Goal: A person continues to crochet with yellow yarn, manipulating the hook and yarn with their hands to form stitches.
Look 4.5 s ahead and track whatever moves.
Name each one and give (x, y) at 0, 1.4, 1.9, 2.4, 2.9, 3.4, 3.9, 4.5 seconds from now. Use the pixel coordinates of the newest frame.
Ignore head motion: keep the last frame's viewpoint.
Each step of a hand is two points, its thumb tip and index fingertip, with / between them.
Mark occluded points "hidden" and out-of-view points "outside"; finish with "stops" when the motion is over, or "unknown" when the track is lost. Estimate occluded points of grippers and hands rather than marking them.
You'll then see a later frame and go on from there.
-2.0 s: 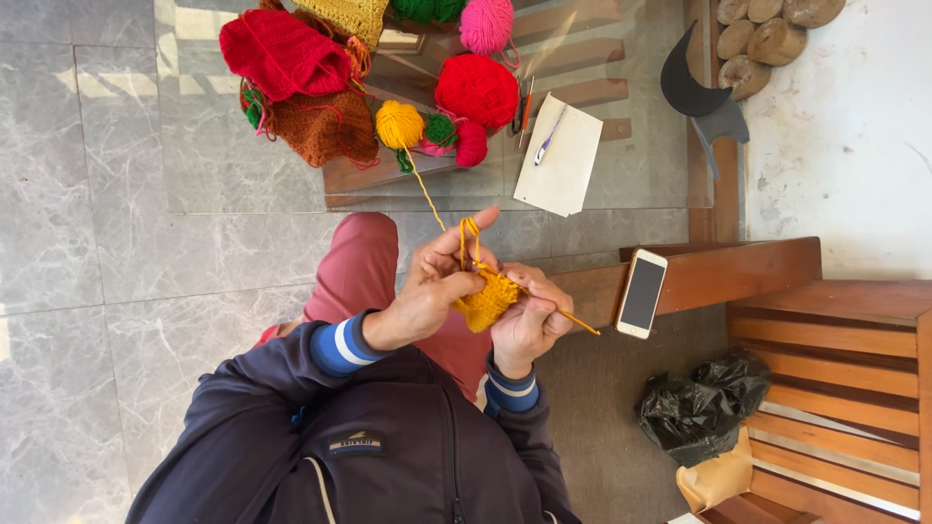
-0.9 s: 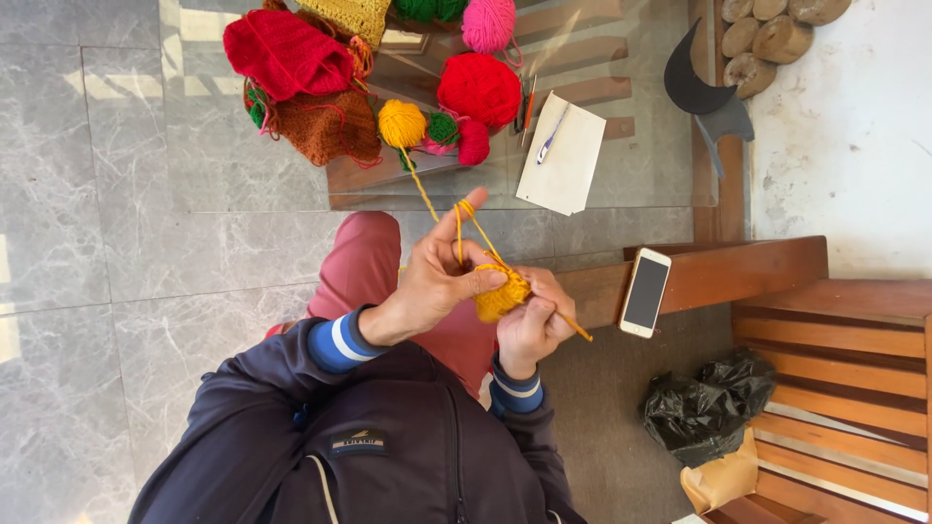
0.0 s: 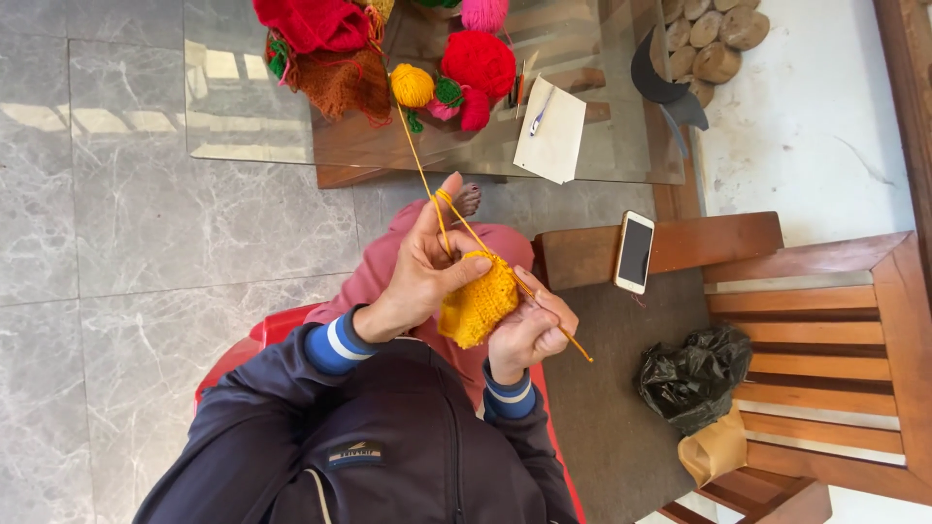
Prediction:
yellow crochet piece: (479, 303) (477, 306) (463, 291) stops
orange crochet hook: (540, 306) (528, 252) (509, 240) stops
left hand: (489, 265)/(454, 179) (456, 212)/(462, 198) (469, 215)/(458, 210) (434, 196)/(418, 192) (418, 193)/(409, 188) (429, 199)/(419, 193) (443, 206)/(436, 206) (416, 194)/(408, 190)
right hand: (557, 319)/(542, 304) (543, 246)/(521, 249) (515, 232)/(498, 228) stops

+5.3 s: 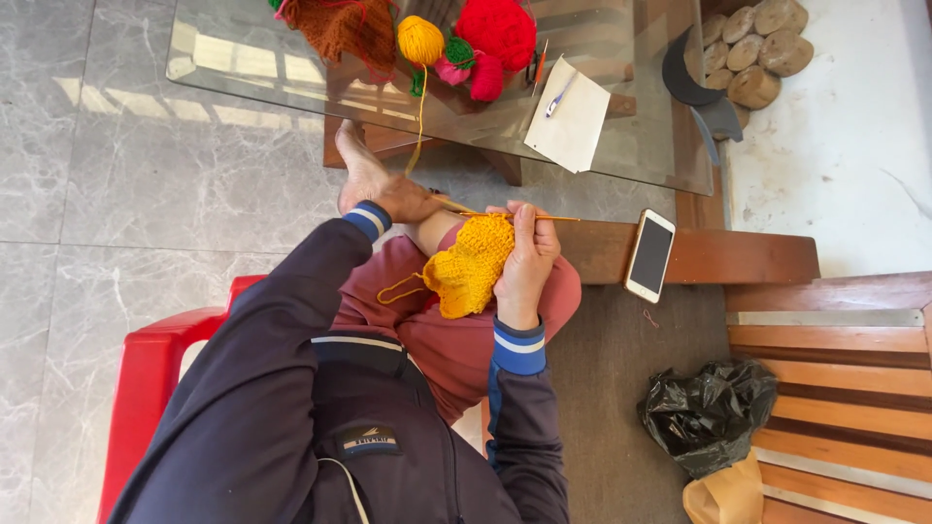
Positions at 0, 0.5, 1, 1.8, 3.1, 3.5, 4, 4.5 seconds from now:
yellow crochet piece: (469, 266) (496, 268) (488, 269) (497, 279) (545, 308) (521, 288) (502, 293) (510, 291)
orange crochet hook: (518, 217) (554, 222) (544, 231) (563, 232) (618, 276) (595, 273) (607, 264) (600, 268)
left hand: (443, 197)/(431, 203) (453, 138)/(457, 141) (446, 201)/(456, 193) (453, 203)/(444, 214) (406, 110)/(378, 60) (543, 283)/(543, 264) (532, 278)/(537, 251) (538, 274)/(539, 255)
right hand: (526, 208)/(512, 205) (560, 213)/(542, 216) (548, 220)/(531, 222) (570, 223)/(551, 223) (626, 270)/(608, 267) (600, 271)/(579, 256) (635, 270)/(605, 261) (640, 278)/(611, 267)

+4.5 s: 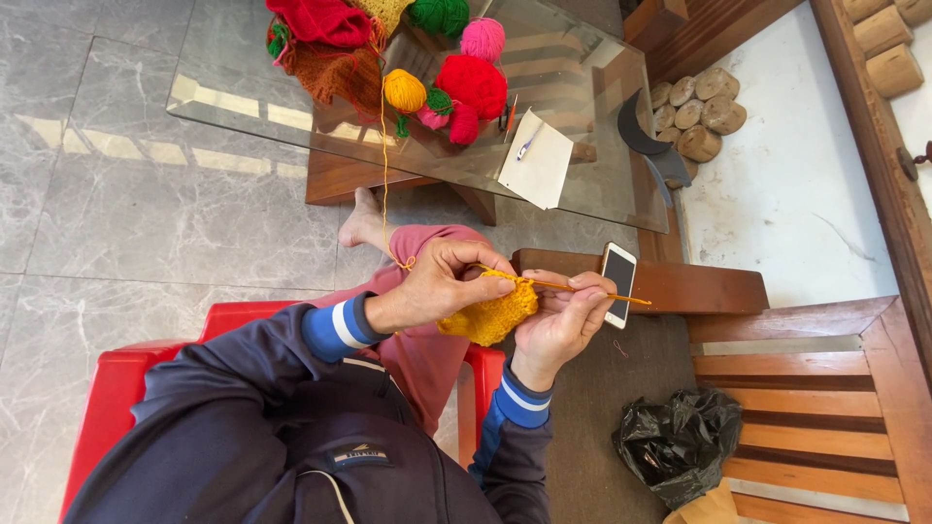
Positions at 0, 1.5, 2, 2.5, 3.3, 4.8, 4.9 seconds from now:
yellow crochet piece: (491, 310) (490, 314) (498, 304) (512, 302) (508, 326) (507, 295) (501, 291)
orange crochet hook: (572, 290) (557, 300) (548, 327) (565, 324) (588, 316) (529, 334) (528, 315)
left hand: (517, 291)/(517, 275) (491, 262)/(487, 151) (502, 270)/(488, 168) (463, 240)/(495, 239) (523, 319)/(542, 252) (516, 279)/(520, 238) (509, 274)/(509, 231)
right hand: (608, 298)/(582, 289) (569, 304)/(547, 292) (533, 307)/(528, 292) (564, 319)/(563, 301) (610, 326)/(588, 313) (515, 316)/(527, 304) (517, 314)/(528, 298)

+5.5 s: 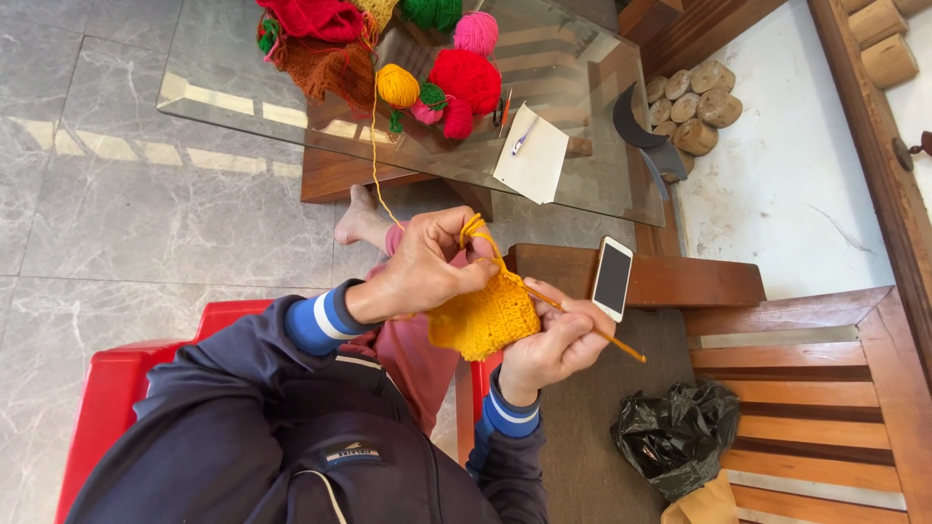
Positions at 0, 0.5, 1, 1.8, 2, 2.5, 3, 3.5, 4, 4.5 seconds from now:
yellow crochet piece: (485, 316) (481, 318) (499, 344) (487, 327) (502, 299) (483, 309) (463, 316) (479, 320) (466, 332) (472, 318)
orange crochet hook: (578, 320) (552, 304) (574, 312) (564, 334) (538, 312) (564, 333) (582, 326) (550, 307) (554, 315) (577, 338)
left hand: (496, 269)/(495, 253) (515, 280)/(491, 173) (465, 244)/(457, 272) (526, 298)/(539, 222) (525, 288)/(529, 214) (515, 288)/(526, 222) (506, 283)/(515, 247) (522, 286)/(504, 185) (517, 302)/(503, 180) (509, 290)/(505, 180)
right hand: (596, 321)/(576, 314) (558, 301)/(544, 290) (599, 315)/(573, 311) (574, 335)/(561, 319) (527, 305)/(542, 299) (575, 348)/(561, 323) (601, 337)/(576, 321) (556, 311)/(541, 298) (566, 329)/(548, 306) (591, 347)/(570, 326)

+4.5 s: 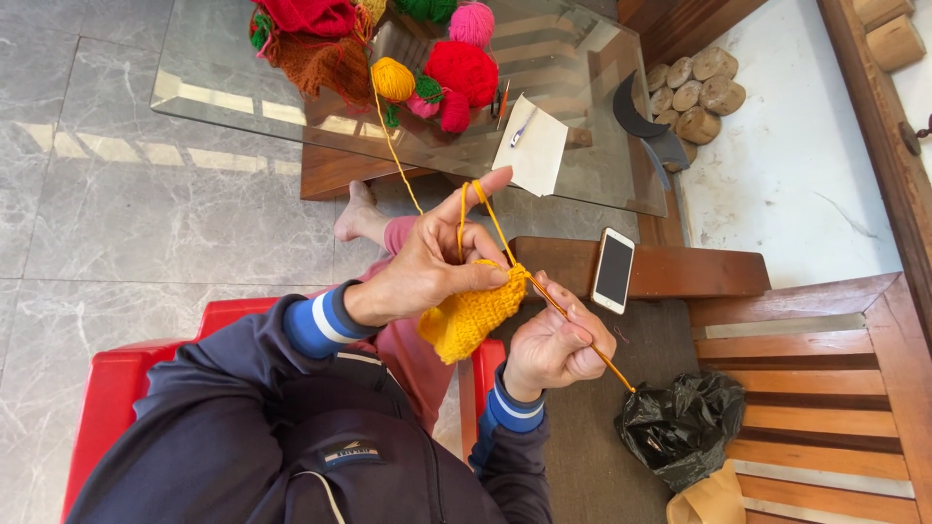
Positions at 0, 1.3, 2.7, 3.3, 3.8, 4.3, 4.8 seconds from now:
yellow crochet piece: (472, 313) (471, 308) (504, 299) (475, 306) (483, 302) (480, 311) (474, 320)
orange crochet hook: (578, 332) (575, 301) (567, 293) (588, 301) (552, 343) (556, 336) (580, 310)
left hand: (509, 284)/(503, 173) (505, 299)/(526, 202) (514, 294)/(523, 201) (498, 285)/(521, 216) (504, 277)/(519, 216) (507, 284)/(519, 218) (509, 288)/(514, 242)
right hand: (593, 340)/(572, 319) (588, 305)/(564, 292) (588, 304)/(569, 289) (609, 308)/(584, 297) (554, 334)/(546, 319) (560, 350)/(549, 322) (597, 316)/(572, 305)

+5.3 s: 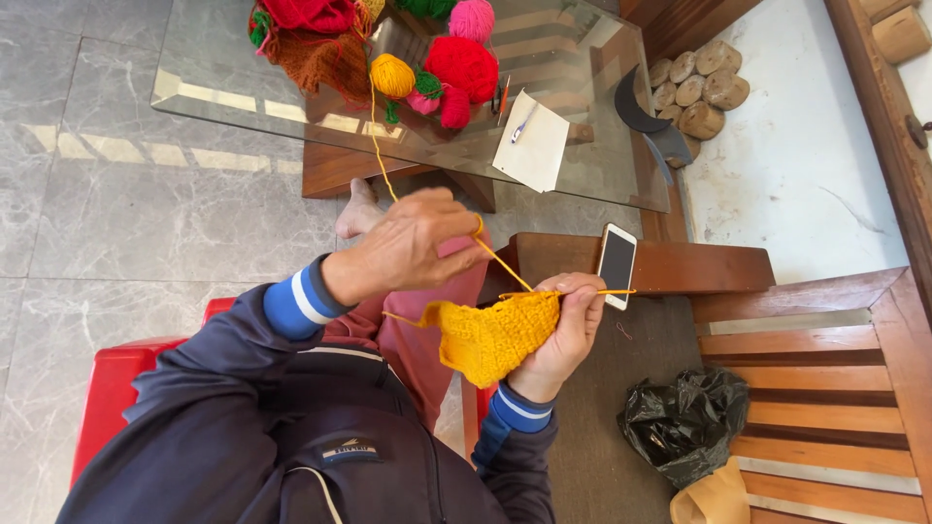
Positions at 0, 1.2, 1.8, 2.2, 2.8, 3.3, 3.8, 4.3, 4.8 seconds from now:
yellow crochet piece: (495, 333) (464, 296) (488, 295) (475, 291) (464, 288) (475, 296) (466, 298) (427, 303) (461, 293)
orange crochet hook: (568, 293) (570, 308) (546, 306) (531, 292) (549, 315) (542, 308) (549, 319) (549, 324) (542, 268)
left hand: (488, 254)/(474, 246) (505, 269)/(522, 189) (515, 282)/(529, 206) (503, 256)/(508, 182) (491, 252)/(505, 199) (503, 270)/(514, 208) (491, 257)/(503, 208) (477, 274)/(509, 235) (508, 269)/(501, 230)
right hand: (588, 290)/(564, 299) (584, 319)/(564, 298) (547, 306)/(541, 290) (527, 305)/(527, 279) (554, 323)/(544, 300) (547, 321)/(537, 296) (553, 329)/(545, 306) (554, 337)/(542, 311) (559, 269)/(537, 267)

